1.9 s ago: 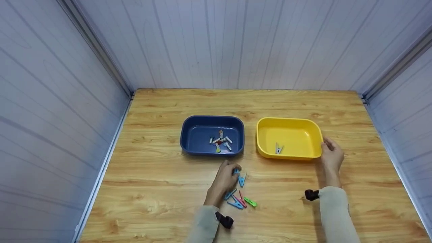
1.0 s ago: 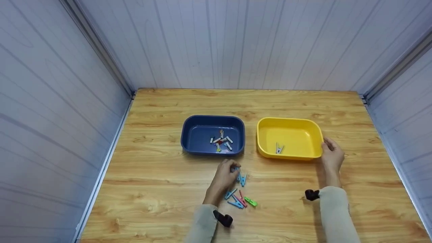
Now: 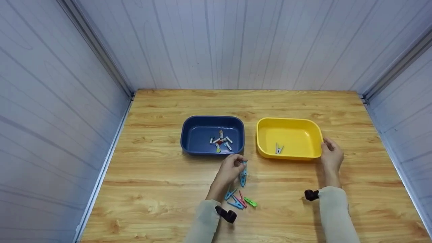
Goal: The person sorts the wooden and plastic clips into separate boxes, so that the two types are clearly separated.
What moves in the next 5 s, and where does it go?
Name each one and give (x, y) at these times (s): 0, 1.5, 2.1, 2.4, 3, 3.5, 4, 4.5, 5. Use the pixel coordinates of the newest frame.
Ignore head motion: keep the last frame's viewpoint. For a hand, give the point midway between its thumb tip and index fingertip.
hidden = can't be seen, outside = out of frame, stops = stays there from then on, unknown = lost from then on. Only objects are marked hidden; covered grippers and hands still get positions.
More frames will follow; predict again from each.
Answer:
light blue plastic clothespin: (244, 168) (257, 154) (263, 152) (264, 149) (266, 143) (267, 143) (271, 142) (274, 147) (274, 147)
left hand: (244, 161) (256, 148) (262, 145) (263, 141) (264, 138) (265, 136) (267, 134) (268, 136) (265, 138)

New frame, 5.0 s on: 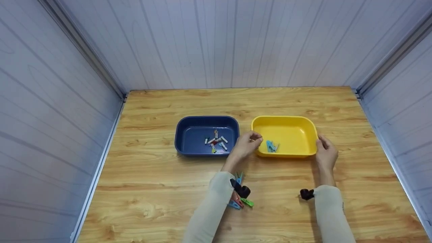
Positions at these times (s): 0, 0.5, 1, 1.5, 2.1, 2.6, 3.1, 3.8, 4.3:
left hand: (260, 137) (254, 143) (248, 153) (244, 163) (241, 167) (241, 169) (240, 169) stops

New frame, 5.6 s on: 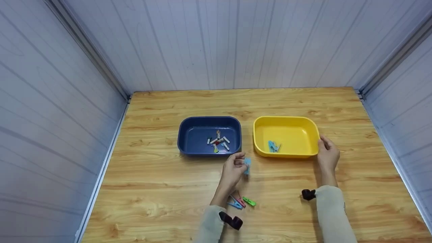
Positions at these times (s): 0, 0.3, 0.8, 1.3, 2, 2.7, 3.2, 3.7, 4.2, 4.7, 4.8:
light blue plastic clothespin: (247, 166) (248, 163) (250, 157) (253, 151) (256, 146) (258, 141) (259, 140) (260, 139) (268, 145) stops
left hand: (244, 158) (245, 155) (247, 150) (249, 145) (252, 140) (255, 134) stops

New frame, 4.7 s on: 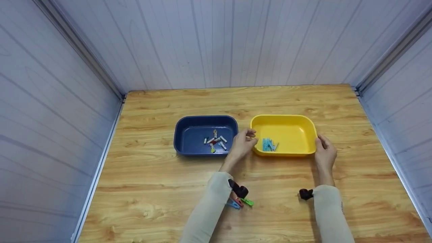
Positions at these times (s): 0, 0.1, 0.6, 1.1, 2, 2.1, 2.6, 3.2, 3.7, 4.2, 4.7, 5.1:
light blue plastic clothespin: hidden hidden hidden (226, 195) (226, 195) (226, 195) (226, 195) hidden hidden (230, 190) (232, 185) (234, 178)
left hand: (254, 135) (254, 135) (249, 138) (242, 145) (236, 164) (233, 168) (227, 183) (228, 188) (229, 189) (229, 187) (232, 183) (235, 177)

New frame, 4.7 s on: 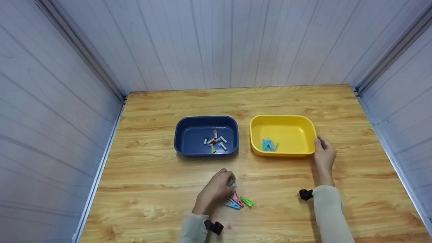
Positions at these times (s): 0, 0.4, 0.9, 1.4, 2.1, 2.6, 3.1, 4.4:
light blue plastic clothespin: (232, 185) (234, 178) (237, 171) (241, 163) (250, 153) (256, 146) (261, 139) (260, 143)
left hand: (232, 183) (235, 177) (237, 169) (242, 159) (252, 148) (258, 140) (260, 134) (255, 137)

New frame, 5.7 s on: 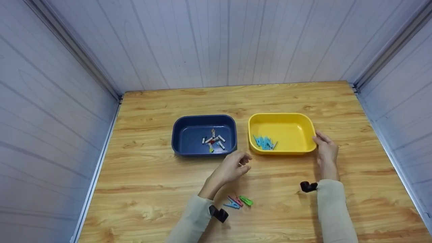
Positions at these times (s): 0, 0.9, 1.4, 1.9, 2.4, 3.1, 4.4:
green plastic clothespin: (246, 200) (246, 200) (246, 200) (249, 201) (251, 203) (251, 202) (254, 177)
left hand: (248, 162) (248, 190) (250, 197) (249, 199) (251, 198) (252, 201) (254, 176)

